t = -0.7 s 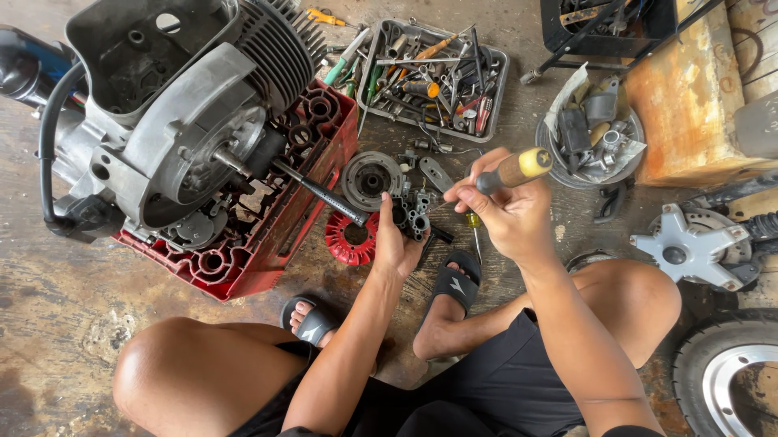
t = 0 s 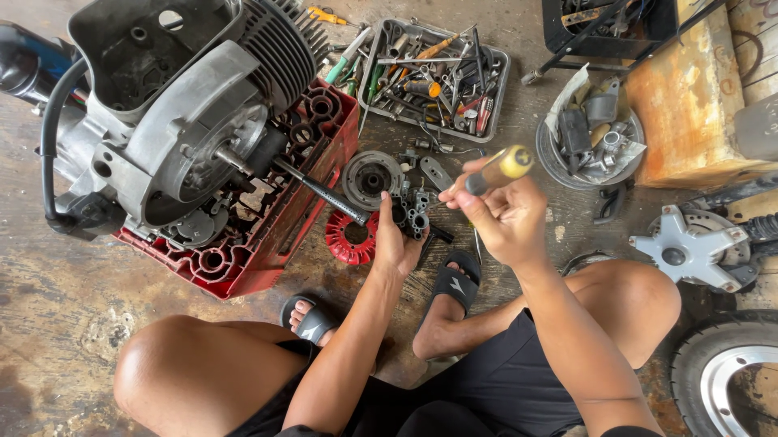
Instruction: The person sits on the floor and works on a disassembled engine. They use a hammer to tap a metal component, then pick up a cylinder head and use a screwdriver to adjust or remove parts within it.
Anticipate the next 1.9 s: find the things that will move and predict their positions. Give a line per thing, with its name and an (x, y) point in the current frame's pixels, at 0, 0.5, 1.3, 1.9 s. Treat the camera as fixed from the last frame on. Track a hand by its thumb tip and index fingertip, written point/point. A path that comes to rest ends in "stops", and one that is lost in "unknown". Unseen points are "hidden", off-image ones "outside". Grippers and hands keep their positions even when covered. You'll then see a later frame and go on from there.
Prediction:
yellow and black handled screwdriver: (489, 177) (504, 183) (524, 171) (485, 109)
small gray metal engine part with holes: (415, 216) (418, 217) (404, 187) (359, 192)
left hand: (379, 185)/(406, 200) (385, 184)/(413, 197) (365, 157)/(391, 163) (315, 171)/(346, 161)
right hand: (459, 196)/(463, 172) (479, 202)/(486, 166) (504, 187)/(502, 158) (474, 129)/(479, 127)

